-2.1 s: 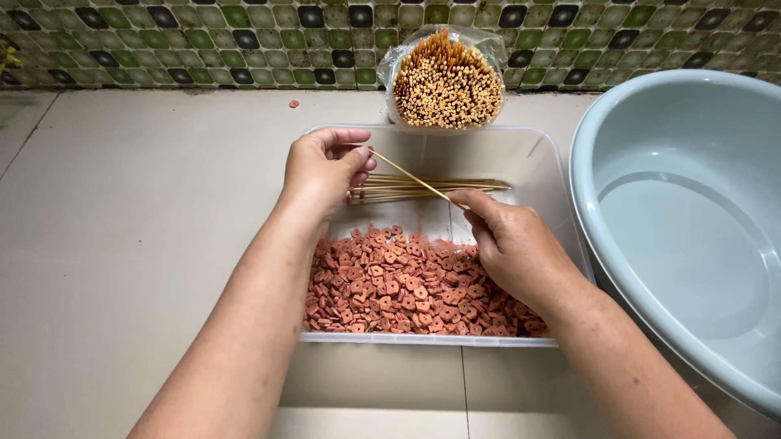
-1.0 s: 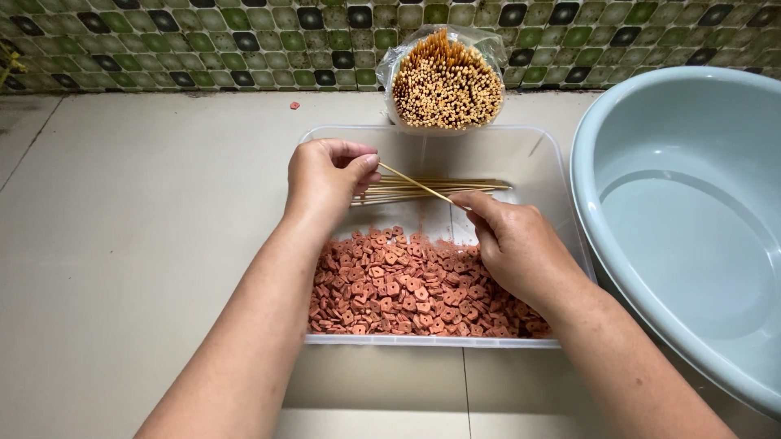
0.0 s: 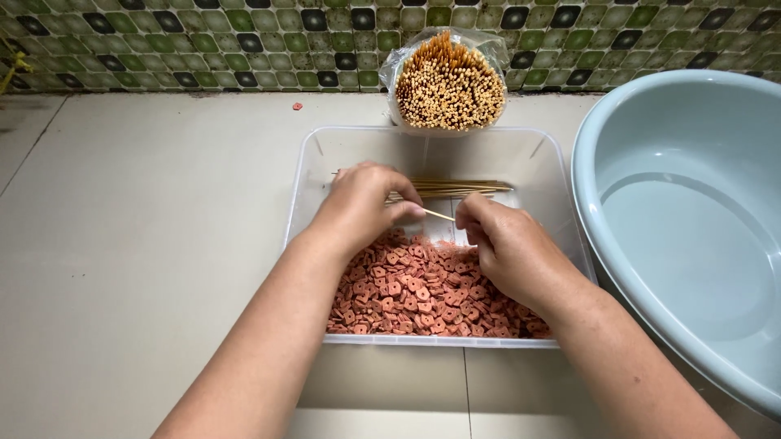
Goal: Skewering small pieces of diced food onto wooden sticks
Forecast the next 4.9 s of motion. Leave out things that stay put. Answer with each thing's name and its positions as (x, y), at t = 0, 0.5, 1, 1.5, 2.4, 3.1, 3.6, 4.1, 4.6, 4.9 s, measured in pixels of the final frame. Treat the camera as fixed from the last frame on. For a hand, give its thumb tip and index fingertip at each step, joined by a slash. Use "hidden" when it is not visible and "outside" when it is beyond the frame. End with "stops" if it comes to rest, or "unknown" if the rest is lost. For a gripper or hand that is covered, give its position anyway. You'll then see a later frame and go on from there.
wooden skewer: hidden hidden hidden hidden hidden hidden hidden hidden (404, 66) (432, 153)
left hand: (423, 205)/(419, 201) (390, 211)/(390, 210) (398, 207)/(398, 205) (408, 214)/(405, 214) (442, 100)/(427, 87) (426, 68)/(415, 58) (420, 39)/(417, 30) (493, 13)/(510, 9) outside (378, 83)/(393, 86)
right hand: (479, 230)/(458, 228) (471, 238)/(457, 216) (463, 243)/(456, 224) (463, 243)/(455, 228) (462, 246)/(455, 241) (463, 246)/(457, 244) (464, 247)/(456, 244) (464, 246)/(456, 243) (458, 232)/(475, 160) (456, 212)/(444, 183)

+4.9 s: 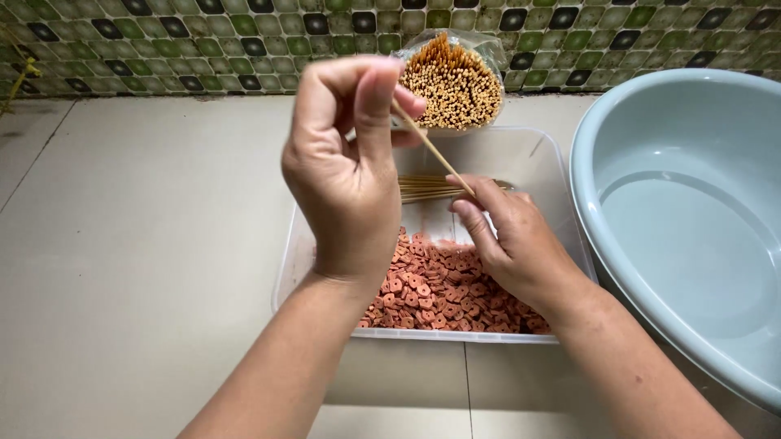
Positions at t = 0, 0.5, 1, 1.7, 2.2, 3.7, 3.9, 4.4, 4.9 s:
wooden skewer: (431, 146) (417, 169) (413, 179) (412, 184) (413, 184) (422, 163) (420, 172) (416, 179) (417, 183)
left hand: (379, 79)/(393, 83) (414, 202)/(429, 195) (470, 317)/(460, 280) (455, 296)/(460, 287) (465, 290)/(472, 276) (399, 164)/(401, 149) (385, 152)/(386, 138) (369, 147)/(364, 133) (369, 158)/(371, 142)
right hand: (456, 208)/(445, 181) (466, 206)/(453, 201) (466, 216)/(457, 215) (464, 219)/(458, 221) (465, 217)/(456, 220) (475, 211)/(452, 185) (474, 216)/(449, 191) (481, 223)/(456, 197) (483, 227)/(458, 205)

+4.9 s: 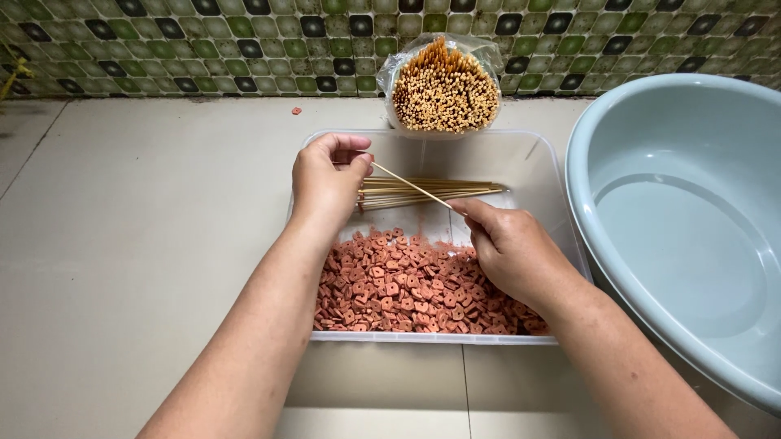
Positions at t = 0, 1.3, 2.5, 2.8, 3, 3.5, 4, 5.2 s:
wooden skewer: (414, 187) (415, 186) (425, 208) (422, 212) (423, 216) (431, 200) hidden hidden
left hand: (365, 161)/(368, 145) (372, 168)/(377, 160) (382, 215)/(391, 214) (373, 216)/(378, 214) (379, 207)/(387, 206) (387, 213)/(395, 219) (400, 223)/(401, 222) (450, 240)/(448, 261)
right hand: (479, 230)/(454, 208) (480, 229)/(457, 205) (468, 231)/(462, 193) (466, 232)/(457, 198) (465, 236)/(458, 203) (464, 234)/(455, 203) (464, 236)/(452, 207) (469, 242)/(460, 238)

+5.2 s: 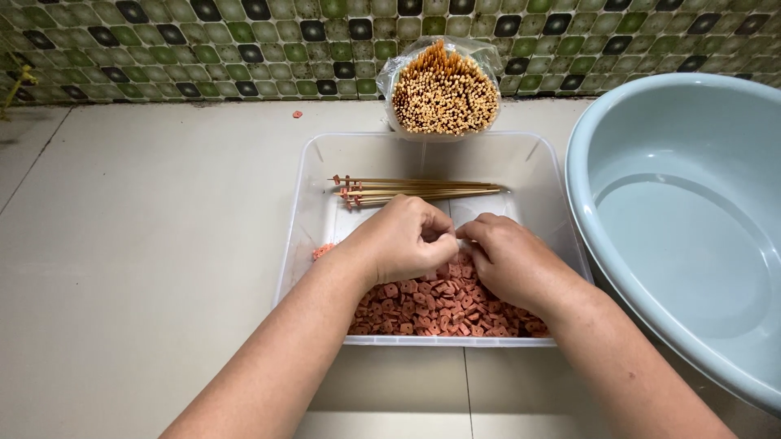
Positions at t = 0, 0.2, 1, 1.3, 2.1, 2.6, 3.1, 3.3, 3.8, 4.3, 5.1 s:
wooden skewer: hidden hidden hidden hidden hidden hidden hidden (474, 165) (467, 178) (472, 155) (433, 180)
left hand: (450, 242)/(448, 262) (451, 231)/(444, 252) (456, 115)/(461, 107) (452, 113)/(449, 88) (438, 108)/(444, 111) (432, 84)/(461, 70) (493, 121)/(563, 105) (573, 252)/(603, 265) (556, 295)/(557, 317) (485, 300)/(482, 272) (484, 312)/(482, 282)
right hand: (469, 243)/(460, 239) (467, 244)/(460, 248) (472, 246)/(490, 254) (478, 245)/(490, 251) (500, 246)/(479, 230) (486, 236)/(474, 229) (496, 203)/(482, 202) (516, 167)/(482, 196) (474, 196)/(460, 202) (488, 181)/(479, 207) (465, 199)/(462, 213)

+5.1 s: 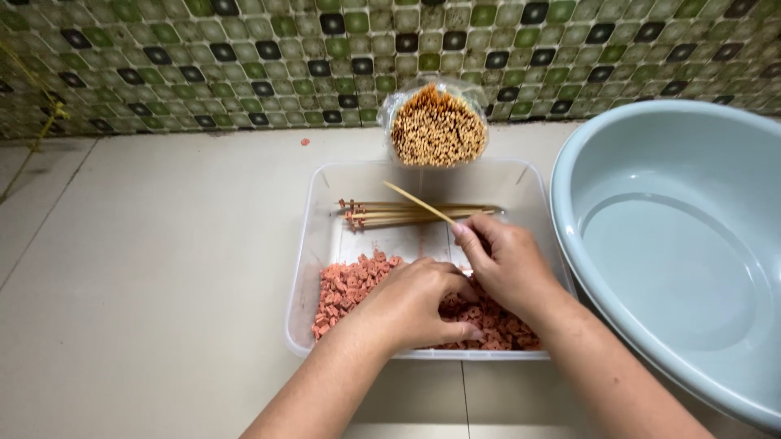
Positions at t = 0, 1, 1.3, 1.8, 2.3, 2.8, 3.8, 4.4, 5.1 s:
wooden skewer: (427, 207) (423, 218) (417, 218) (419, 221) (427, 205) (413, 208) (413, 213) (414, 230) (422, 227)
left hand: (476, 332)/(475, 303) (474, 326)/(465, 312) (470, 319)/(460, 308) (465, 302)/(457, 294) (413, 216)/(420, 210) (386, 199)/(385, 184) (381, 206)/(388, 193) (406, 214)/(399, 210) (388, 227)/(401, 236)
right hand: (457, 224)/(455, 238) (453, 239)/(468, 257) (451, 240)/(469, 258) (452, 247)/(462, 260) (461, 237)/(455, 243) (463, 247)/(442, 225) (466, 247)/(444, 229) (459, 251)/(441, 237) (461, 258)/(455, 249)

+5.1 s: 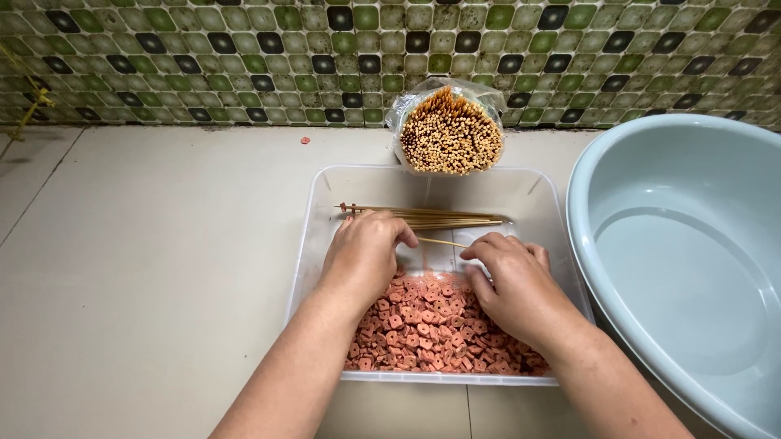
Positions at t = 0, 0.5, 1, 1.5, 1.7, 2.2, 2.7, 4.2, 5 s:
left hand: (395, 238)/(409, 248) (394, 249)/(400, 240) (397, 264)/(394, 234) (400, 265)/(398, 242) (426, 240)/(426, 226) (433, 170)/(426, 151) (436, 173)/(432, 169) (485, 148)/(504, 154) (518, 351)/(538, 351)
right hand: (470, 273)/(463, 263) (465, 284)/(472, 249) (462, 285)/(466, 252) (462, 287)/(463, 260) (461, 287)/(462, 261) (462, 289)/(462, 264) (462, 289)/(459, 264) (464, 263)/(458, 244) (473, 253)/(457, 246)

